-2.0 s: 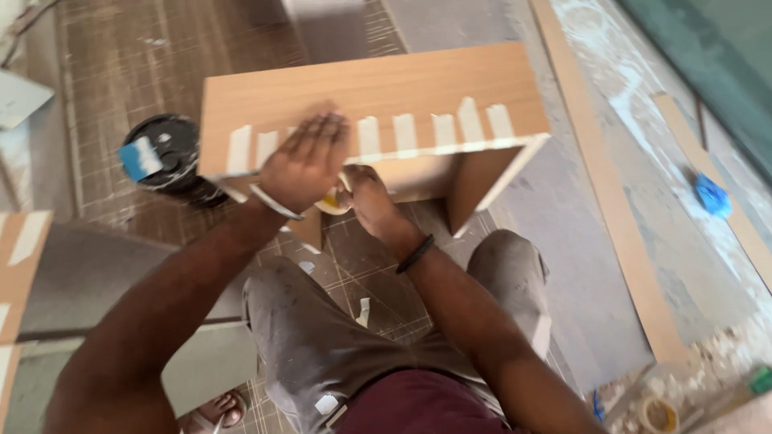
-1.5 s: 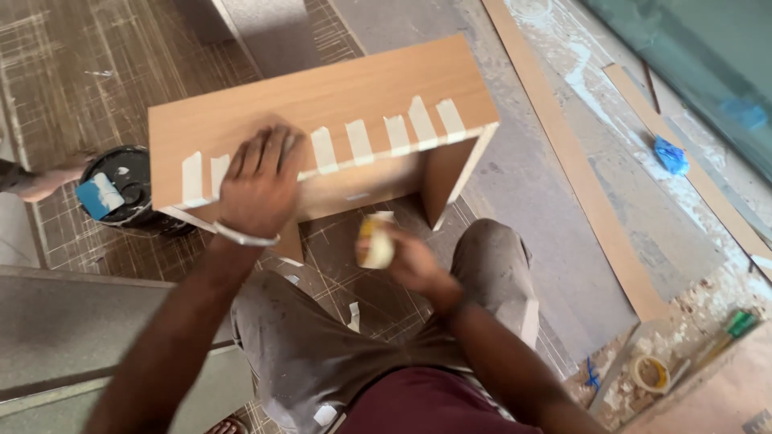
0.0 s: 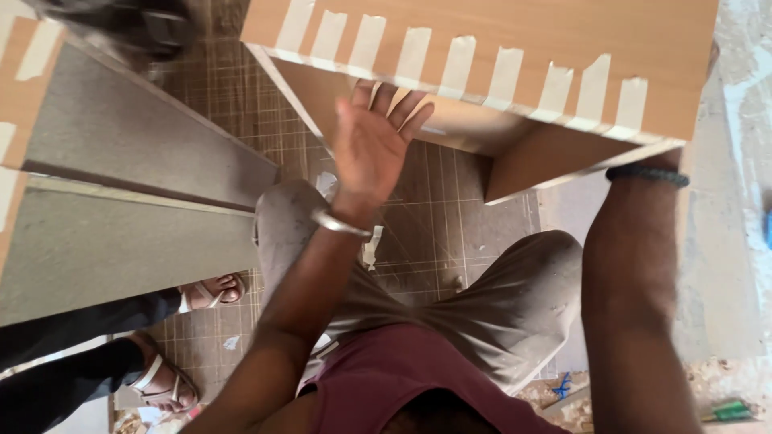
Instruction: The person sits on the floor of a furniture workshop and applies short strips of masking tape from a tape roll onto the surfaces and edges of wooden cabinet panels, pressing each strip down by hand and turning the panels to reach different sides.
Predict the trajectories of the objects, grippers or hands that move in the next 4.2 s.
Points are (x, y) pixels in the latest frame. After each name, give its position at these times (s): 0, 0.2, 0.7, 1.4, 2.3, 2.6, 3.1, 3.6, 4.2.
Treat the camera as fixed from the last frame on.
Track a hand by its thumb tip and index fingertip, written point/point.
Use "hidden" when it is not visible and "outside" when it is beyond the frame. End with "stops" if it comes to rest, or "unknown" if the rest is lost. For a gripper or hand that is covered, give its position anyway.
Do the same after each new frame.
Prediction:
wooden drawer box with tape strips: (482, 78) (481, 98) (417, 105) (425, 138) (596, 154) (623, 153) (593, 153) (525, 66) (590, 22)
masking tape roll with yellow core: hidden hidden (620, 137) (509, 135) hidden hidden (528, 227) (506, 136) (663, 116)
left hand: (348, 106)/(382, 73) (380, 98)/(396, 65) (363, 107)/(368, 72) (369, 117)/(387, 87) (654, 58)/(648, 77) (632, 78)/(636, 84) (601, 98)/(614, 94) outside (479, 90)/(482, 53)
right hand: (669, 23)/(662, 18) (648, 62)/(646, 56) (617, 154)/(592, 152) (514, 163)/(493, 156) (531, 204)/(541, 191) (517, 235)/(545, 218) (491, 237)/(521, 208) (475, 141)/(499, 117) (632, 111)/(669, 96)

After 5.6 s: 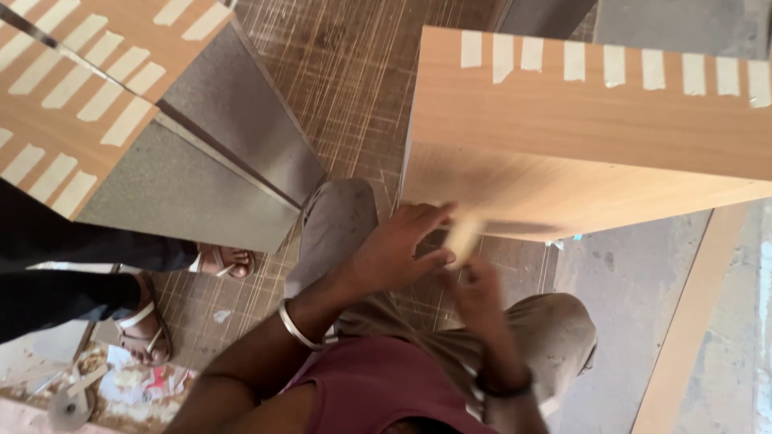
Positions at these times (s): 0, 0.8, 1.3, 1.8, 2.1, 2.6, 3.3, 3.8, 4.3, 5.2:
masking tape roll with yellow core: (461, 241) (411, 203) (413, 217) (418, 212) (401, 259) (451, 195) (440, 205) (467, 218) (474, 184) (479, 216)
left hand: (450, 251)/(450, 202) (444, 104)/(438, 100) (441, 106)/(436, 101) (451, 177)/(461, 112) (443, 181)/(460, 115) (456, 165)/(452, 156) (474, 170)/(498, 100) (476, 202)/(481, 135) (509, 76)/(506, 53) (503, 190)/(524, 121)
right hand: (455, 265)/(454, 255) (424, 175)/(404, 201) (427, 185)/(410, 218) (442, 177)/(426, 189) (421, 239)/(408, 239) (440, 218)/(431, 206) (470, 168)/(450, 186) (461, 230)/(444, 227) (487, 169)/(465, 198) (465, 226)/(456, 222)

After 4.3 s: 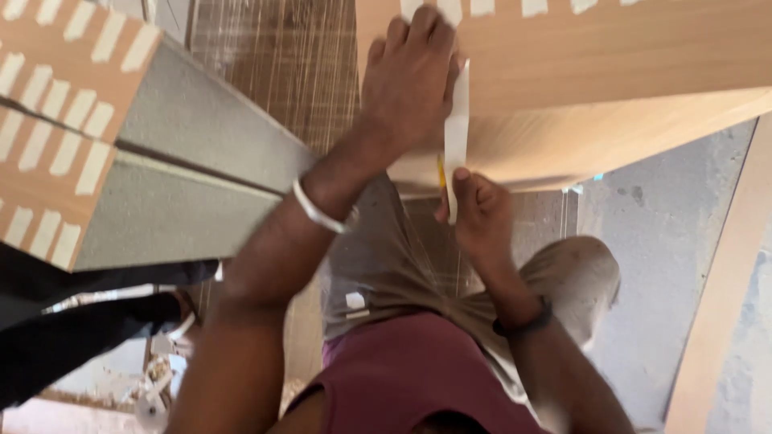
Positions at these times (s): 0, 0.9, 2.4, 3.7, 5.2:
masking tape roll with yellow core: (448, 190) (461, 219) (566, 172) (578, 153) (621, 162)
left hand: (458, 68)/(448, 44) (477, 193)/(483, 116) (551, 182)/(556, 144) (561, 171)/(559, 131) (640, 34)/(633, 28)
right hand: (457, 174)/(443, 205) (447, 235)/(440, 229) (550, 200)/(534, 188) (564, 184)/(548, 173) (628, 152)/(599, 164)

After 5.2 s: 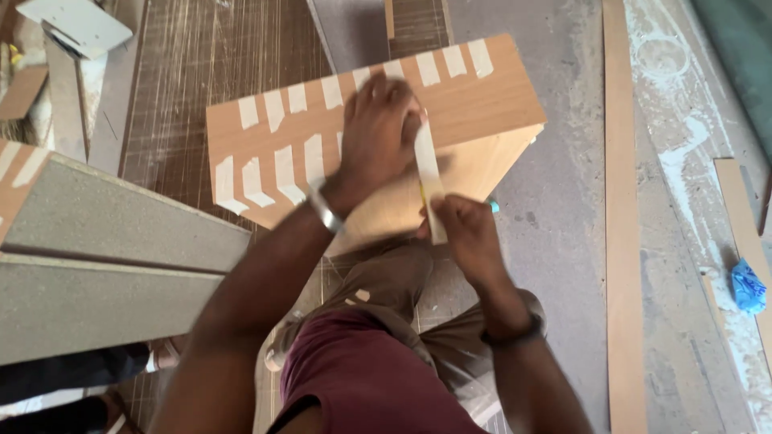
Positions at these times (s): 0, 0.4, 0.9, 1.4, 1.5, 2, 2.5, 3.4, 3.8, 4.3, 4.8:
masking tape roll with yellow core: (432, 213) (428, 215) (430, 238) (461, 197) (460, 203) (449, 212) (492, 199) (517, 181) (466, 239) (501, 161) (487, 176)
left hand: (417, 124)/(413, 121) (440, 172)/(439, 104) (456, 207)/(456, 148) (466, 102)/(452, 81) (466, 99)/(445, 65) (468, 165)/(465, 98) (489, 180)/(483, 164) (541, 118)/(550, 70) (539, 121)/(558, 84) (490, 124)/(488, 116) (502, 112)/(497, 63)
right hand: (432, 206)/(420, 217) (436, 176)/(426, 206) (429, 234)/(418, 237) (473, 171)/(456, 195) (469, 172)/(457, 200) (457, 186)/(448, 209) (485, 201)/(473, 202) (535, 141)/(519, 168) (495, 201)/(486, 213) (505, 173)/(488, 172) (497, 134)/(487, 167)

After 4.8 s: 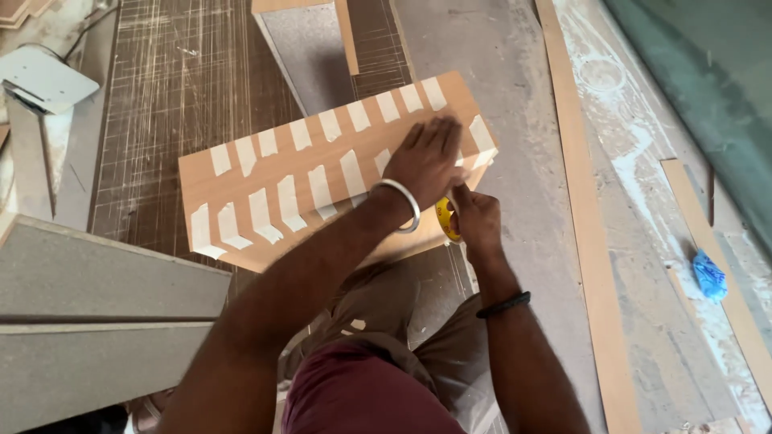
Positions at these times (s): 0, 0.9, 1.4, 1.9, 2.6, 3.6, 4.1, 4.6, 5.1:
masking tape roll with yellow core: (450, 218) (504, 376) (731, 92) (504, 74) (389, 159) (425, 189) (453, 157) (441, 125) (418, 127)
left hand: (459, 161)/(451, 116) (447, 204)/(461, 173) (496, 208)/(484, 177) (477, 176)/(445, 199) (404, 175)/(410, 178) (403, 190)/(398, 208) (423, 202)/(417, 221) (541, 240)/(545, 236) (596, 119)/(608, 119)
right hand: (456, 179)/(448, 209) (522, 334)/(512, 361) (706, 84)/(725, 103) (521, 58)/(521, 75) (393, 145)/(400, 143) (416, 205)/(423, 196) (439, 170)/(446, 159) (431, 139)/(440, 127) (420, 120)/(422, 117)

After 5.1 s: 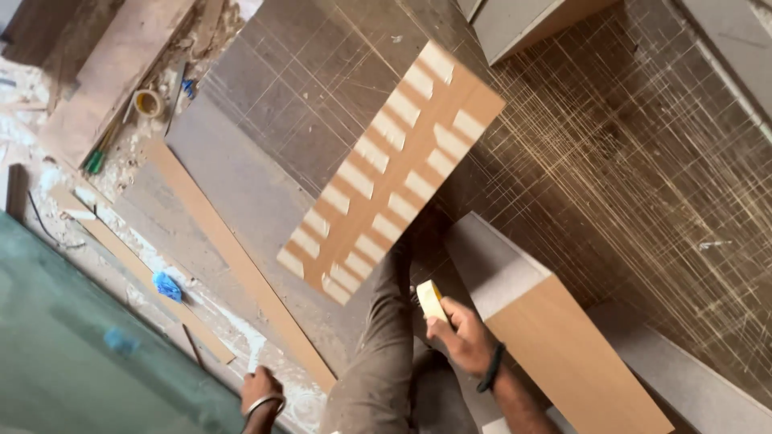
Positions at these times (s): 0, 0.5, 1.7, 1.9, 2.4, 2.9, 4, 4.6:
masking tape roll with yellow core: (431, 304) (534, 237) (580, 73) (567, 71) (552, 80) (537, 104) (744, 390) (704, 385)
plain wooden drawer box: (555, 332) (555, 332) (555, 332) (555, 332) (555, 332) (555, 332) (734, 303) (689, 298)
left hand: (276, 367)/(269, 369) (234, 255)/(220, 251) (525, 15)/(510, 15) (526, 17)/(501, 10) (590, 44)/outside (586, 26)/outside (596, 261)/(612, 235) (555, 264)/(592, 257)
right hand: (430, 314)/(431, 319) (528, 267)/(517, 263) (578, 59)/(568, 90) (566, 58)/(560, 93) (564, 52)/(550, 85) (567, 44)/(543, 72) (707, 360)/(752, 369) (654, 367)/(710, 360)

